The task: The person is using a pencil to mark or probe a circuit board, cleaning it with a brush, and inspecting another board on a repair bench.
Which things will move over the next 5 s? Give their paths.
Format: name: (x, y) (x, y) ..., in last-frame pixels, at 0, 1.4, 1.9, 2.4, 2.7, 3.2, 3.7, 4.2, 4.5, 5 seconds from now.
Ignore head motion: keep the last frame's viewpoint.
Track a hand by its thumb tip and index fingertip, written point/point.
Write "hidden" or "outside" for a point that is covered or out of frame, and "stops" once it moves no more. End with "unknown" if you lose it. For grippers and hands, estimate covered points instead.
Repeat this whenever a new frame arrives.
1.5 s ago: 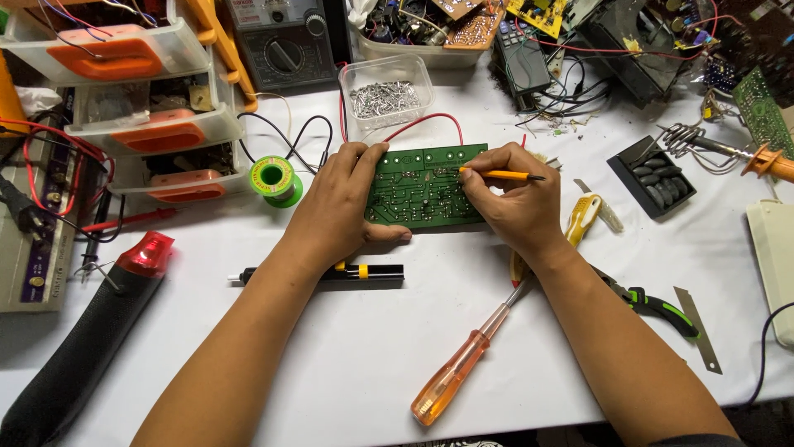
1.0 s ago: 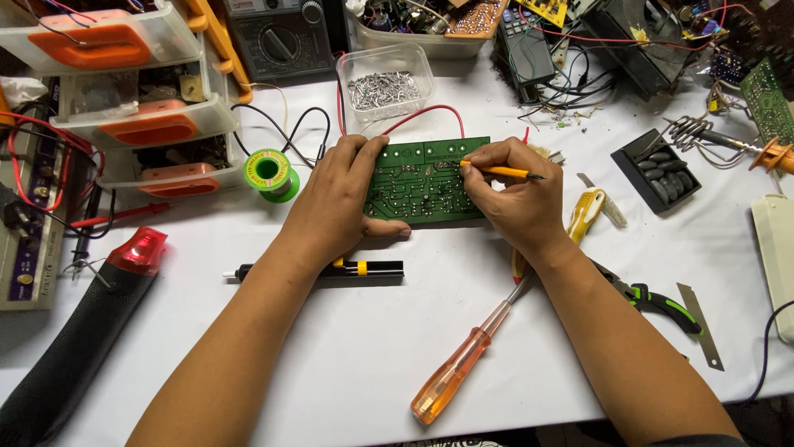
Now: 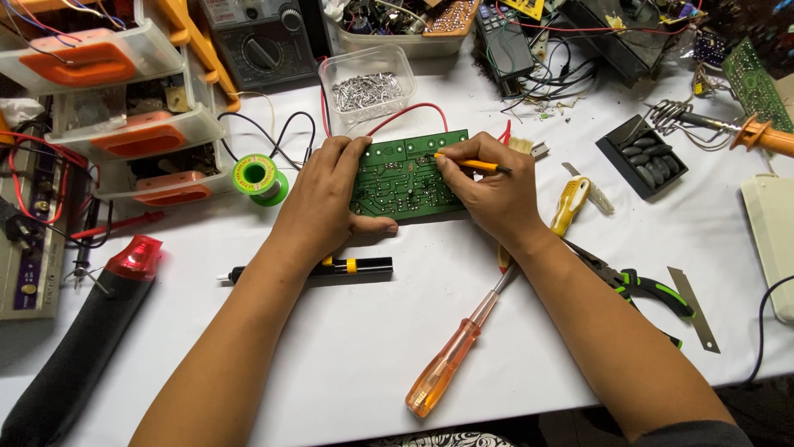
thin orange pencil-like tool: (475, 164) (477, 168) (478, 167) (475, 169) (475, 169) (475, 169) (471, 170) (467, 168) (467, 167) (538, 133)
right hand: (442, 158)/(448, 153) (444, 163)/(448, 159) (445, 159)/(451, 157) (440, 164)/(446, 161) (441, 164)/(446, 161) (441, 164)/(446, 162) (437, 165)/(443, 165) (436, 163)/(441, 163) (436, 164)/(442, 161) (500, 122)/(513, 124)

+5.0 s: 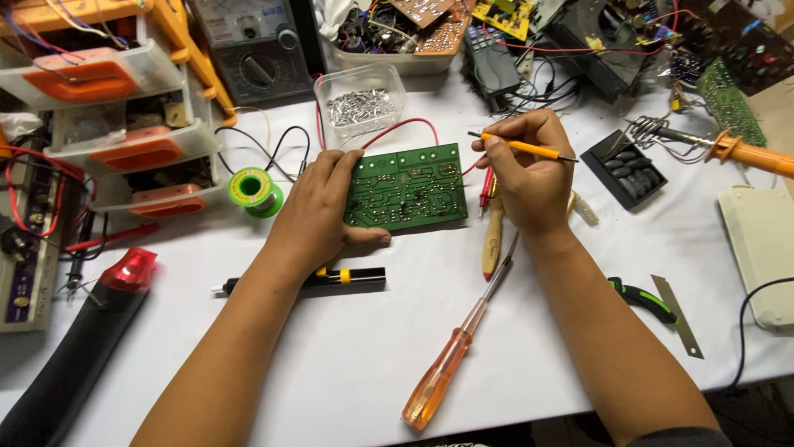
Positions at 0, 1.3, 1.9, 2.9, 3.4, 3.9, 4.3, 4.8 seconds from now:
thin orange pencil-like tool: (525, 148) (491, 168) (491, 168) (490, 169) (490, 170) (490, 167) (491, 170) (458, 229)
right hand: (488, 137)/(500, 138) (462, 171)/(462, 162) (460, 169)/(461, 162) (460, 170)/(461, 164) (458, 174)/(460, 166) (460, 167)/(461, 160) (463, 162)/(466, 158) (436, 260)/(426, 264)

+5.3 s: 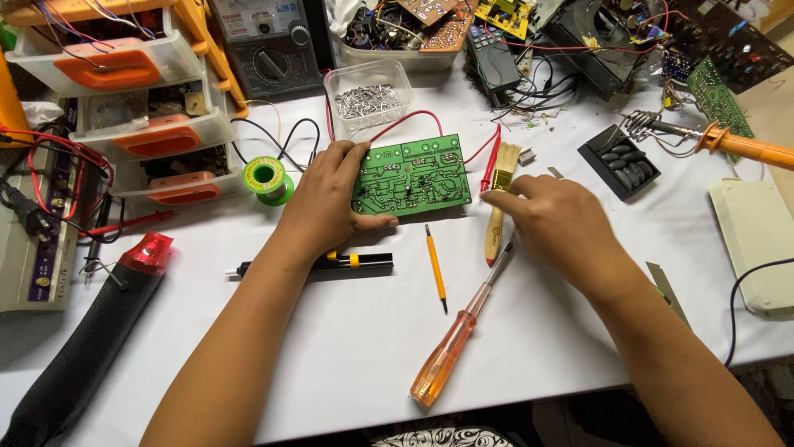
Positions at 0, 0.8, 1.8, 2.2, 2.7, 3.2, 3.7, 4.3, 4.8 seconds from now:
wooden-handled brush: (499, 205) (535, 183) (490, 139) (483, 138) (492, 122) (427, 161) (406, 134) (400, 149) (505, 110)
large green circuit board: (411, 176) (410, 178) (410, 179) (411, 179) (411, 180) (397, 184) (392, 185) (389, 186) (410, 179)
left hand: (395, 227)/(368, 147) (393, 228)/(367, 148) (392, 228)/(366, 148) (393, 228)/(367, 148) (392, 228)/(366, 149) (390, 229)/(366, 144) (386, 226)/(350, 120) (387, 227)/(348, 119) (393, 225)/(355, 121)
right hand: (517, 202)/(495, 201) (523, 190)/(528, 175) (473, 148)/(479, 132) (468, 144)/(476, 133) (470, 130)/(477, 125) (409, 168)/(413, 160) (390, 152)/(395, 140) (387, 158)/(391, 150) (482, 121)/(486, 113)

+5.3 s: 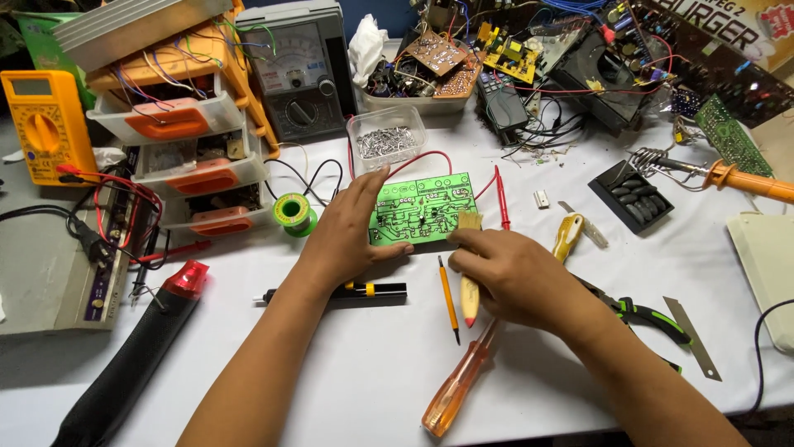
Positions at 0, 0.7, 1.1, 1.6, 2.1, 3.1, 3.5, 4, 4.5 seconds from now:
wooden-handled brush: (469, 268) (486, 277) (514, 256) (526, 254) (525, 256) (486, 287) (482, 283) stops
left hand: (410, 250)/(389, 164) (369, 212)/(364, 171) (361, 234)/(370, 197) (364, 250)/(367, 217) (368, 245)/(371, 226) (367, 244)/(368, 228) (371, 242)/(370, 227) (352, 237)/(367, 213) (363, 245)/(380, 220)
right hand: (472, 264)/(457, 263) (475, 266)/(461, 267) (507, 243)/(484, 238) (512, 232)/(494, 228) (508, 231)/(491, 225) (474, 281)/(462, 266) (480, 280)/(464, 265) (475, 252)/(477, 249) (475, 246)/(482, 244)

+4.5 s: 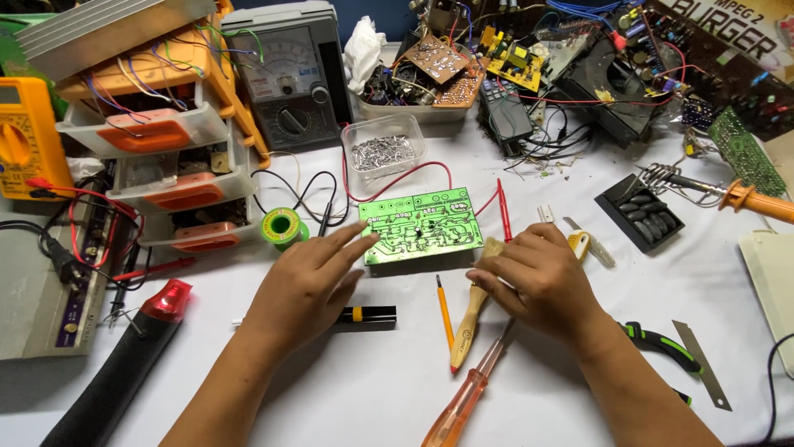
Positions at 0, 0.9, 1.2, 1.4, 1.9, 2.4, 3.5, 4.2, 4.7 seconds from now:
yellow circuit board with green underside: (512, 62) (512, 62) (512, 62) (507, 57) (503, 48) outside (398, 227) (408, 238) (407, 246)
left hand: (356, 266)/(373, 241) (361, 287)/(376, 262) (352, 283)/(366, 260) (357, 286)/(371, 264) (357, 287)/(371, 265) (357, 284)/(370, 260) (384, 264)/(369, 192) (389, 277)/(378, 212) (393, 280)/(380, 217)
right hand: (474, 269)/(481, 266) (543, 28)/(546, 11) (528, 33)/(530, 25) (514, 44)/(517, 43) (516, 47)/(514, 49) outside (443, 257)/(440, 229) (465, 244)/(462, 209) (463, 239)/(457, 212)

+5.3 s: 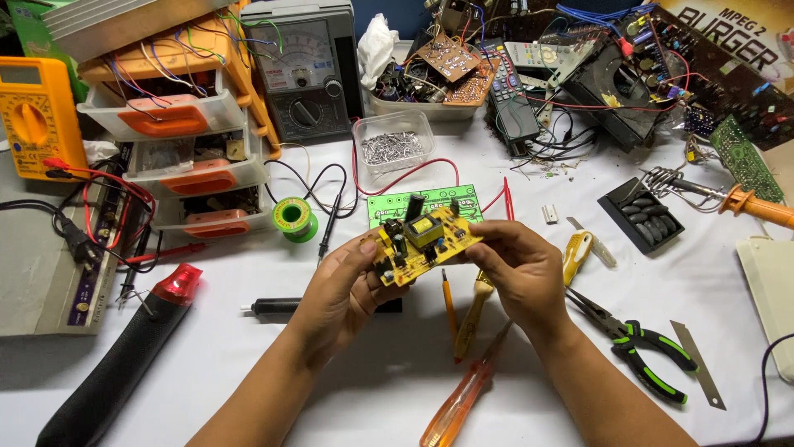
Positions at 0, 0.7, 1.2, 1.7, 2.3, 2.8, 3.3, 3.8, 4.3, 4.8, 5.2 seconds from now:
yellow circuit board with green underside: (419, 245) (429, 275) (423, 277) (434, 228) (420, 231) (412, 225) (411, 225) (415, 215) (430, 212) (432, 209) (431, 201)
left hand: (372, 243)/(398, 228) (374, 250)/(418, 231) (368, 239)/(419, 245) (410, 272)/(413, 226) (405, 261)/(404, 218) (390, 247)/(400, 227) (387, 246)/(399, 225) (394, 245)/(384, 197) (394, 259)/(388, 212) (361, 300)/(368, 271) (346, 323)/(355, 288)
right hand: (470, 248)/(473, 224) (483, 247)/(481, 248) (470, 238)/(466, 247) (491, 221)/(487, 227) (480, 233)/(468, 224) (452, 262)/(450, 224) (448, 265)/(449, 227) (462, 243)/(454, 236) (464, 239)/(467, 235) (466, 240)/(466, 235) (499, 243)/(494, 235)

